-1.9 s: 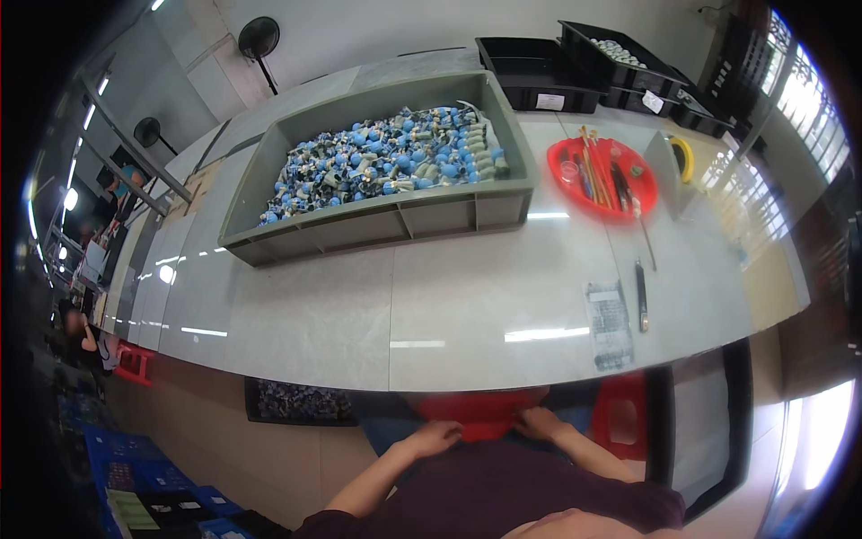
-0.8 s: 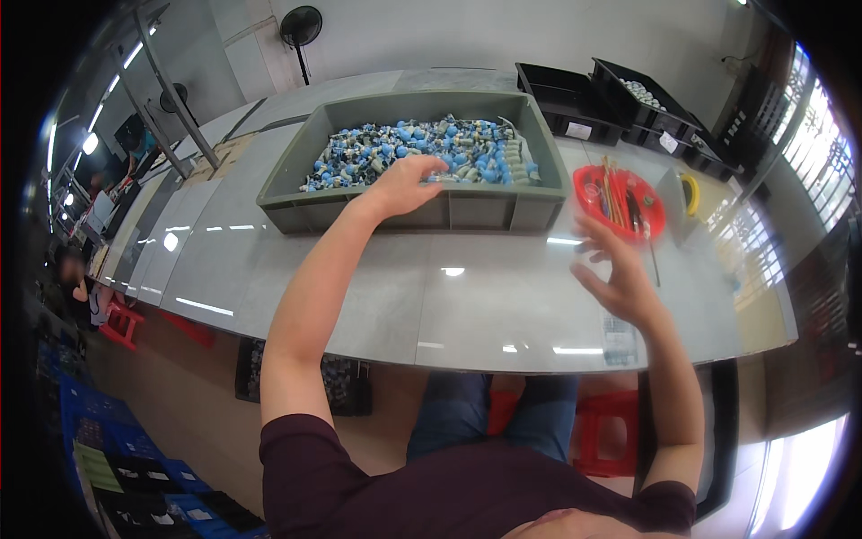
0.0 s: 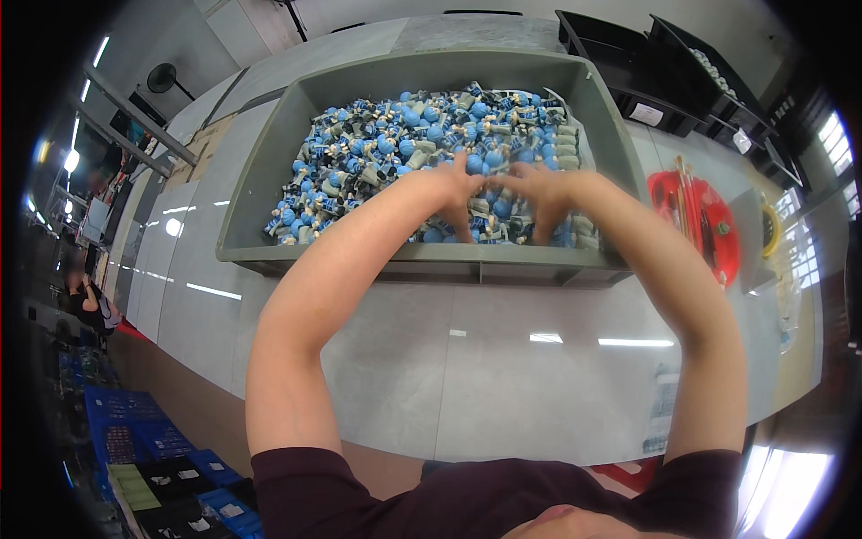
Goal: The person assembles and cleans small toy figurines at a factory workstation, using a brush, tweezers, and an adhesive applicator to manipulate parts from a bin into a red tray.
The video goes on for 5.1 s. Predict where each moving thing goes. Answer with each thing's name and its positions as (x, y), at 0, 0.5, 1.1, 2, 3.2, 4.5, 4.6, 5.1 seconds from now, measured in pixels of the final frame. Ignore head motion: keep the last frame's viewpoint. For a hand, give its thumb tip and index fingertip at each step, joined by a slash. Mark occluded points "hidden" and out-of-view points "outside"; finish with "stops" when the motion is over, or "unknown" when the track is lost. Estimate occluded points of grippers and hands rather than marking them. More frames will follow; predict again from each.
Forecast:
bunch of blue-haired figurines: (500, 205) (498, 209) (500, 207) (499, 164) (544, 352) (501, 332) stops
blue-haired toy figurine: hidden hidden hidden hidden hidden (447, 357) (448, 360) (431, 388)
left hand: (465, 249)/(483, 182) (471, 244)/(480, 185) (468, 246)/(485, 190) (470, 184)/(475, 149) (510, 355)/(519, 322) (440, 382)/(449, 362) (468, 401)/(471, 387) (525, 405)/(536, 388)
right hand: (542, 247)/(495, 182) (523, 242)/(485, 182) (526, 231)/(494, 180) (529, 180)/(501, 134) (558, 364)/(550, 314) (561, 395)/(581, 369) (563, 394)/(578, 370) (567, 405)/(571, 380)

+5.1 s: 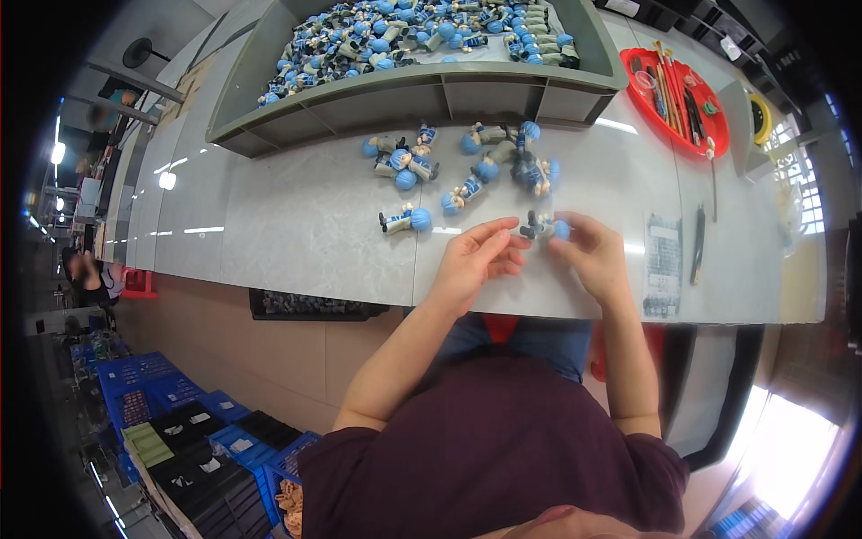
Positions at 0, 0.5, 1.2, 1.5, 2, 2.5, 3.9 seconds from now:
blue-haired toy figurine: (544, 229) (541, 229) (542, 228) (546, 232) (504, 219) (507, 226) (526, 244)
black utility knife: (699, 244) (699, 244) (699, 244) (699, 244) (699, 244) (701, 228) (600, 258)
left hand: (505, 234)/(518, 222) (504, 234)/(517, 227) (510, 241)/(517, 232) (488, 229)/(494, 228) (502, 220)/(512, 205) (505, 225)/(506, 210) (523, 238)/(526, 229)
right hand: (553, 242)/(556, 217) (550, 244)/(554, 217) (552, 242)/(557, 211) (560, 242)/(562, 209) (658, 217)/(676, 190) (701, 226)/(705, 212) (554, 266)/(566, 254)

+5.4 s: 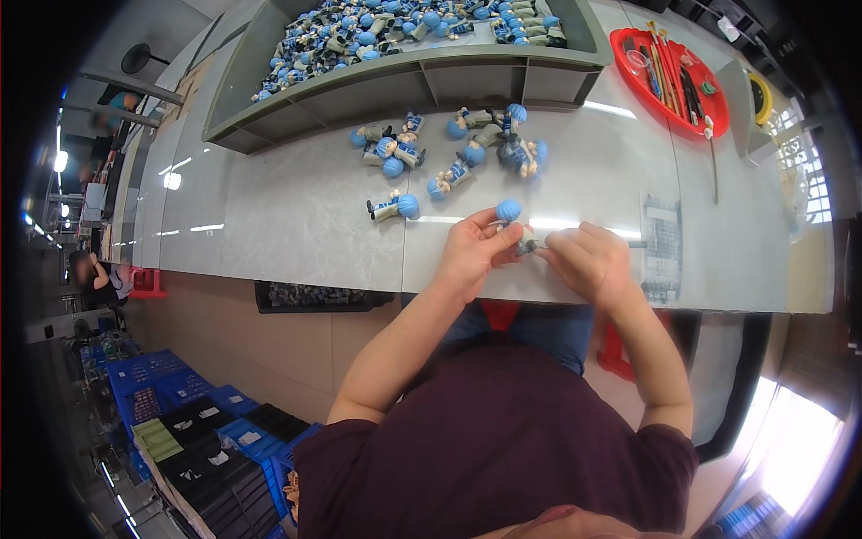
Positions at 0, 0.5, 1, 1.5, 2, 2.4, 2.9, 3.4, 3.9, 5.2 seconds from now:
blue-haired toy figurine: (517, 229) (518, 229) (515, 230) (504, 223) (560, 201) (571, 194) (570, 188) (552, 204) (545, 207) (532, 218)
black utility knife: (590, 244) (590, 243) (589, 246) (613, 227) (627, 235) stops
piece of yellow tape: hidden hidden hidden hidden (786, 146) (780, 153) (710, 175) (587, 222) (576, 224) (543, 247)
left hand: (517, 224)/(518, 212) (517, 224)/(518, 212) (515, 226)/(515, 213) (507, 222)/(510, 209) (559, 202)/(561, 186) (569, 191)/(570, 177) (567, 187)/(569, 174) (552, 205)/(547, 188) (548, 211)/(540, 190) (524, 215)/(539, 190)
right hand: (546, 251)/(556, 243) (547, 250)/(556, 243) (545, 253)/(554, 246) (581, 232)/(579, 213) (747, 163)/(750, 160) (780, 147)/(775, 155) (709, 177)/(702, 173) (580, 228)/(588, 221) (578, 227)/(587, 219) (545, 246)/(555, 230)

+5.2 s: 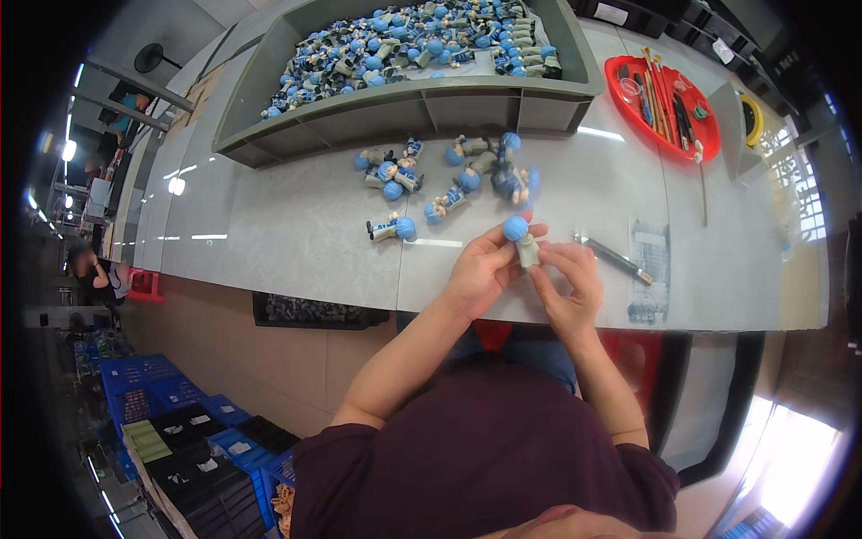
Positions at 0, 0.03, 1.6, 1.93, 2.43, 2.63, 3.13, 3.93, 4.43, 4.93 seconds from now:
blue-haired toy figurine: (523, 243) (523, 242) (517, 264) (518, 270) (519, 276) stops
black utility knife: (614, 259) (614, 259) (588, 270) (581, 262) (584, 262) (583, 263) (584, 267) stops
piece of yellow tape: (531, 269) (531, 269) (528, 289) (515, 297) (509, 300) stops
left hand: (515, 239)/(531, 216) (515, 240)/(530, 217) (507, 256)/(510, 226) (511, 259)/(521, 237) (517, 260)/(531, 244) (517, 260)/(533, 245) (519, 260)/(533, 246) stops
right hand: (534, 270)/(544, 254) (534, 269)/(544, 254) (565, 266)/(564, 243) (544, 273)/(548, 259) (540, 279)/(552, 264) (541, 279)/(551, 265) (542, 279)/(553, 268) stops

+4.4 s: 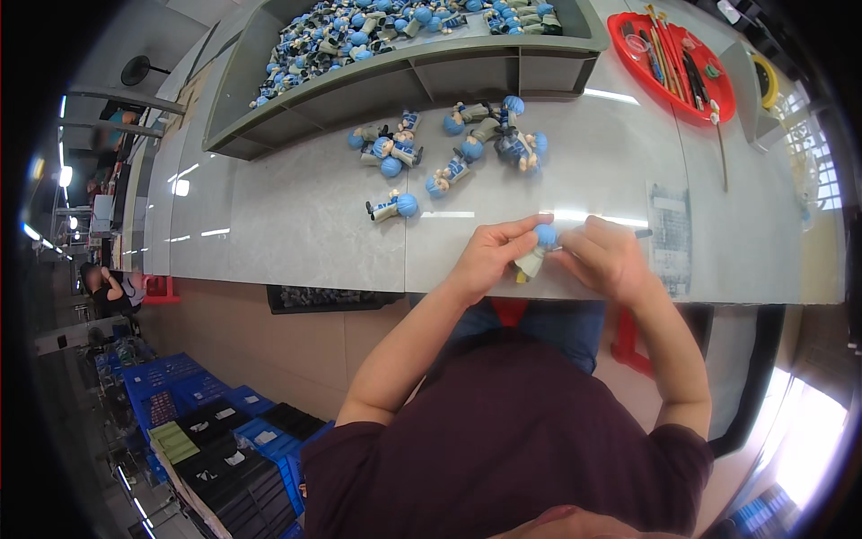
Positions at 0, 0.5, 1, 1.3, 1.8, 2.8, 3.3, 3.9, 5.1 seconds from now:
blue-haired toy figurine: (536, 253) (536, 254) (536, 254) (536, 255) (536, 255) (536, 255) (536, 254) (535, 254) (522, 219)
black utility knife: (601, 241) (600, 243) (601, 244) (601, 245) (602, 244) (603, 246) (604, 246) (603, 246) (629, 209)
piece of yellow tape: (521, 278) (521, 279) (520, 278) (520, 279) (521, 279) (521, 279) (519, 278) (520, 278) (530, 249)
left hand: (533, 237)/(547, 221) (535, 238)/(549, 219) (535, 237)/(549, 220) (533, 240)/(547, 223) (534, 240)/(548, 223) (535, 240)/(549, 223) (534, 240)/(548, 223) (532, 239)/(548, 223) (512, 211)/(517, 186)
right hand: (559, 255)/(566, 241) (557, 258)/(566, 244) (557, 258)/(565, 244) (559, 257)/(566, 245) (558, 257)/(568, 245) (560, 257)/(568, 246) (559, 256)/(567, 246) (559, 257)/(566, 245) (602, 209)/(598, 183)

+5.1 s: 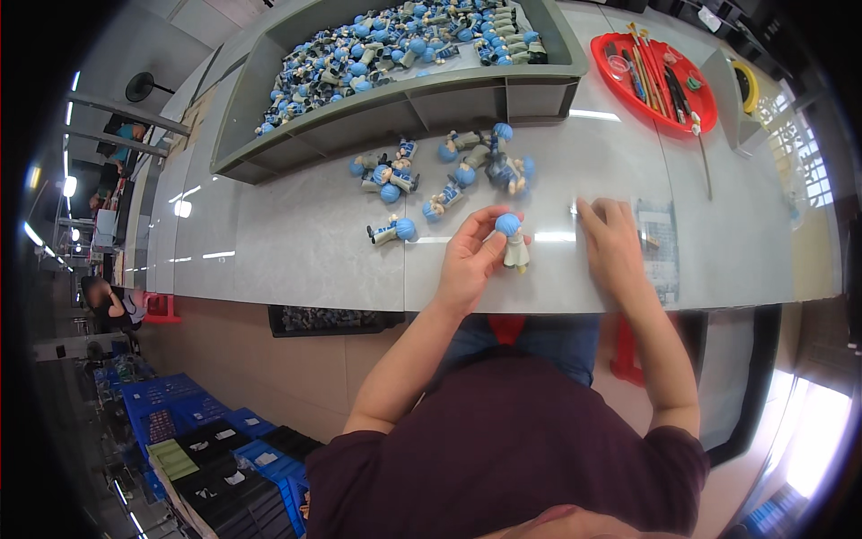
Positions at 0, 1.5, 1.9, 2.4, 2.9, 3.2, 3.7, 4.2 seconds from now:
blue-haired toy figurine: (513, 241) (539, 238) (544, 238) (555, 216) (541, 237) (533, 242) (531, 243) (541, 230)
piece of yellow tape: (521, 269) (548, 264) (552, 266) (569, 245) hidden hidden hidden hidden
piece of yellow tape: hidden (757, 119) (757, 133) (702, 159) (549, 235) (540, 240) (539, 240) hidden
left hand: (504, 234)/(508, 211) (529, 233)/(531, 206) (534, 234)/(537, 208) (540, 213)/(539, 186) (534, 238)/(531, 208) (528, 243)/(526, 213) (524, 240)/(521, 214) (504, 225)/(508, 211)
right hand: (590, 228)/(585, 204) (762, 125)/(761, 126) (759, 140)/(763, 143) (709, 158)/(709, 141) (559, 243)/(575, 205) (559, 235)/(575, 204) (543, 254)/(551, 231) (558, 250)/(548, 239)

